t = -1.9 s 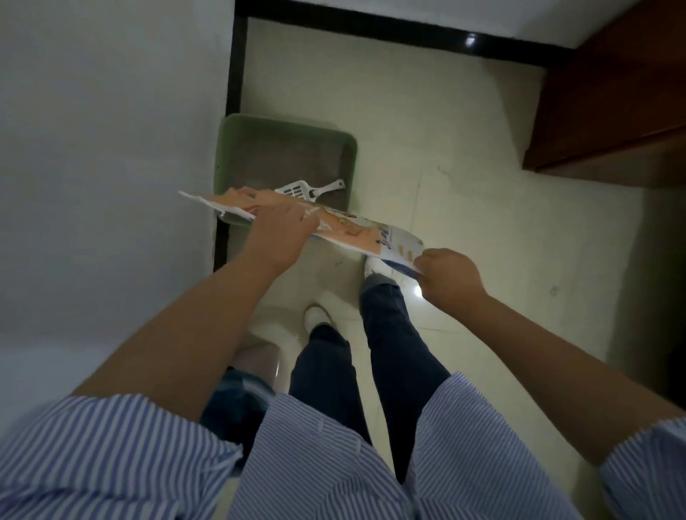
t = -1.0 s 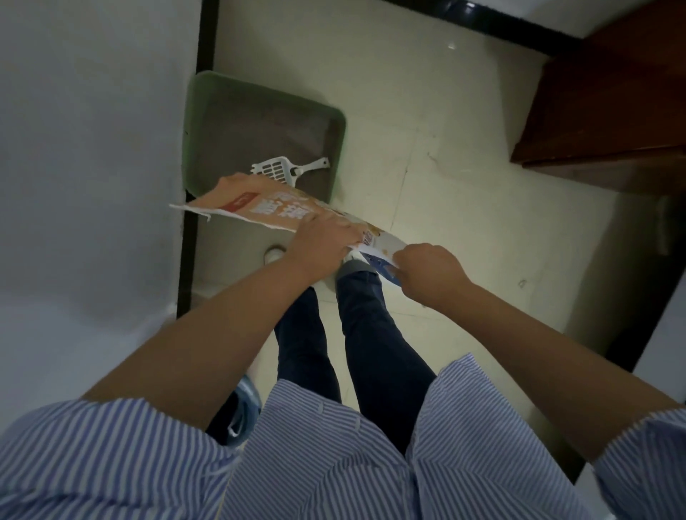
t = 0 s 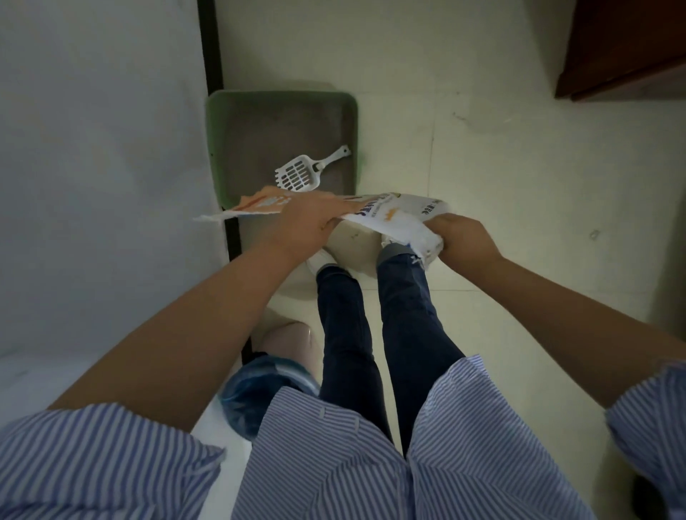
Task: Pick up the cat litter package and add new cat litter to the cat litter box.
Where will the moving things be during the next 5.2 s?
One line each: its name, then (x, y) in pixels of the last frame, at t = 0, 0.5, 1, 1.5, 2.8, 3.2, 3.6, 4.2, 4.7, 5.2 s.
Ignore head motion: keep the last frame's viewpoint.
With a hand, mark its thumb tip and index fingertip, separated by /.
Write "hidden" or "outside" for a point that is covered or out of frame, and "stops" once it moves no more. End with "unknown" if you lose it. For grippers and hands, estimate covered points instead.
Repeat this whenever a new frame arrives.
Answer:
orange, white and blue cat litter bag: (338, 210) (334, 200) (331, 197) (349, 194) (340, 169) (319, 192) (302, 180) (331, 175) (320, 203) (346, 202)
left hand: (340, 214)/(351, 211) (326, 199)/(341, 197) (355, 201)/(368, 192) (343, 200)/(359, 195) (325, 179)/(337, 177) (306, 197)/(318, 195) (340, 204)/(349, 203) (252, 159)/(259, 153) (300, 225)/(299, 221) (273, 194)/(273, 186)
right hand: (429, 241)/(425, 232) (438, 255)/(431, 254) (445, 271)/(446, 257) (432, 245)/(432, 258) (420, 250)/(419, 250) (400, 271)/(403, 263) (390, 232)/(386, 226) (425, 241)/(426, 232) (356, 216)/(352, 207) (406, 227)/(401, 219)

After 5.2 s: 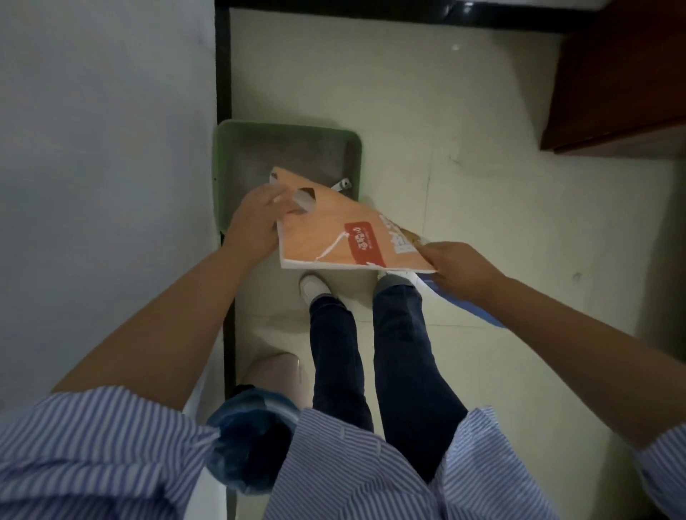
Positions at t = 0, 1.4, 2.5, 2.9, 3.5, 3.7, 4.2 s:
orange, white and blue cat litter bag: (359, 238) (337, 331) outside outside outside outside outside
left hand: (287, 226)/(286, 218) (321, 323)/(312, 310) outside outside outside outside outside
right hand: (418, 265)/(412, 257) (438, 309)/(414, 288) outside outside outside outside outside

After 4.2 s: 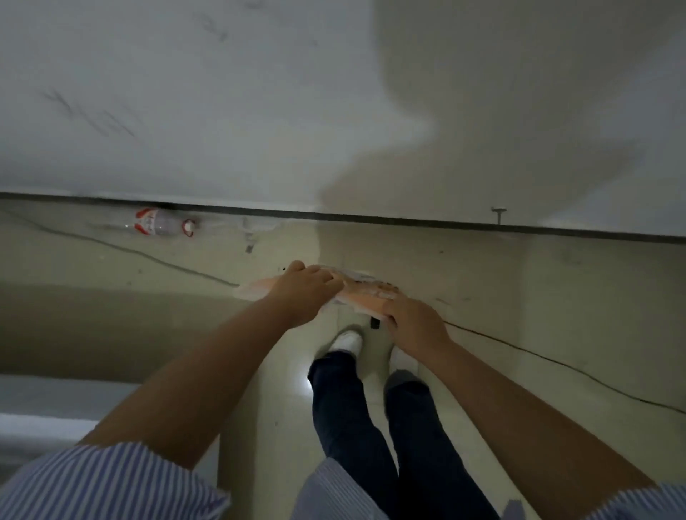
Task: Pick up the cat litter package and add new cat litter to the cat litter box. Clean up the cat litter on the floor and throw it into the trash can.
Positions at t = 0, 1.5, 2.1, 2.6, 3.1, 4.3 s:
orange, white and blue cat litter bag: (345, 292) outside hidden hidden hidden hidden
left hand: (324, 285)/(339, 275) outside outside outside outside outside
right hand: (389, 309)/(382, 312) outside outside outside outside outside

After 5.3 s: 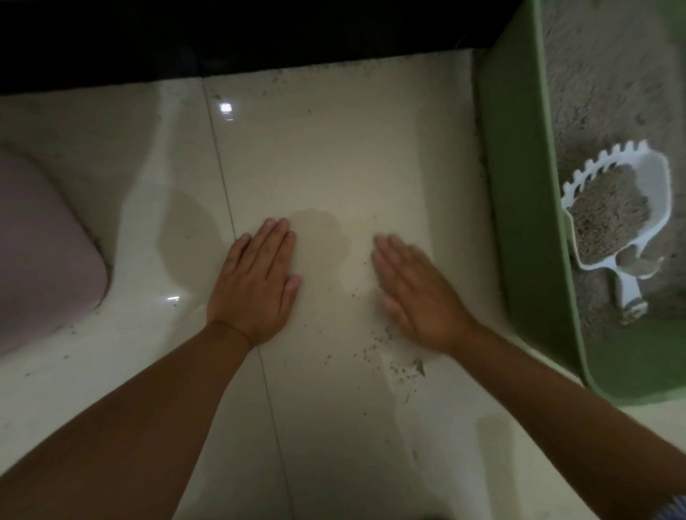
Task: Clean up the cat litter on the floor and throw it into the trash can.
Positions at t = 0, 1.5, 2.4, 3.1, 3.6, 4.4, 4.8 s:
small bunch of gray litter granules: (397, 365) (423, 372) (384, 354) hidden hidden (387, 371) (383, 375)
left hand: (295, 264)/(280, 231) (431, 363)/(405, 314) (351, 351)/(325, 297) (441, 410)/(425, 356) (331, 397)/(314, 336) (369, 385)/(377, 376) (362, 401)/(356, 407)
right hand: (378, 280)/(375, 243) (489, 383)/(499, 348) (407, 350)/(417, 291) (475, 439)/(480, 391) (357, 371)/(371, 328) (436, 414)/(446, 380) (427, 420)/(440, 380)

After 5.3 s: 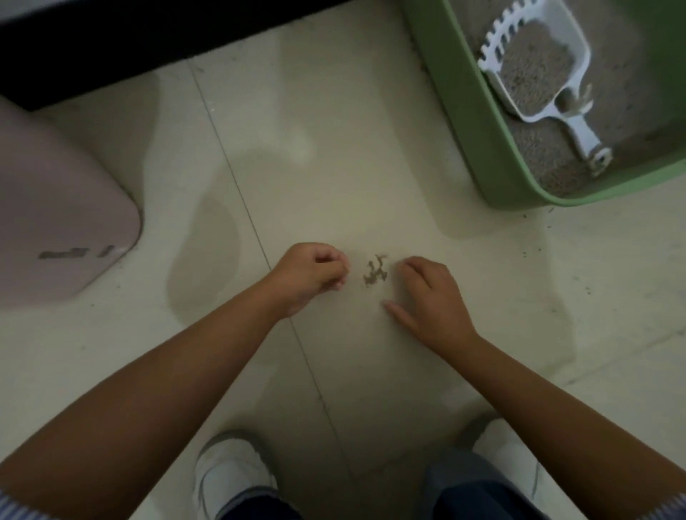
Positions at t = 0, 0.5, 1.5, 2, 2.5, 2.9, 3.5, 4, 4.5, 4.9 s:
small bunch of gray litter granules: (375, 271) (367, 277) (308, 280) (310, 281) (309, 279) (303, 273) (301, 277) (285, 274) (259, 285) (277, 287)
left hand: (341, 271)/(346, 272) (309, 266)/(330, 275) (298, 259)/(322, 267) (276, 253)/(323, 265) (270, 250)/(323, 266) (262, 243)/(317, 262) (285, 246)/(327, 260) (277, 248)/(307, 259) (245, 257)/(278, 268) (271, 260)/(302, 274)
right hand: (388, 301)/(402, 267) (370, 279)/(375, 278) (374, 274)/(381, 270) (372, 274)/(381, 264) (386, 282)/(389, 293) (380, 263)/(373, 260) (372, 254)/(370, 253) (378, 269)/(373, 266) (382, 298)/(385, 299) (375, 276)/(368, 270)

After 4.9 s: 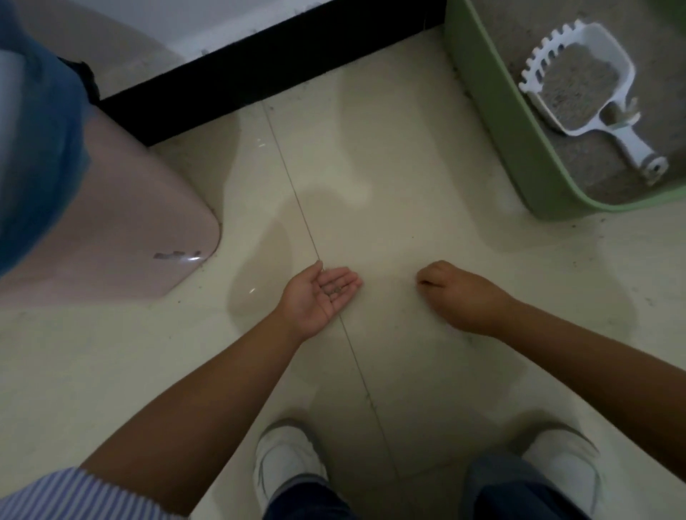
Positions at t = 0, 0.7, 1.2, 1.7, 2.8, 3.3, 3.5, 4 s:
small bunch of gray litter granules: (331, 289) (350, 294) (350, 289) (347, 306) (366, 317) (366, 309) (347, 310) (341, 316)
left hand: (325, 266)/(353, 278) (338, 264)/(372, 281) (335, 263)/(371, 272) (341, 283)/(367, 293) (359, 284)/(391, 307) (357, 287)/(387, 294) (347, 287)/(368, 298) (336, 292)/(360, 299)
right hand: (420, 282)/(413, 277) (436, 292)/(438, 292) (391, 277)/(390, 277) (423, 285)/(427, 284) (456, 295)/(456, 299) (412, 279)/(412, 271) (400, 254)/(406, 220) (406, 332)/(413, 298)

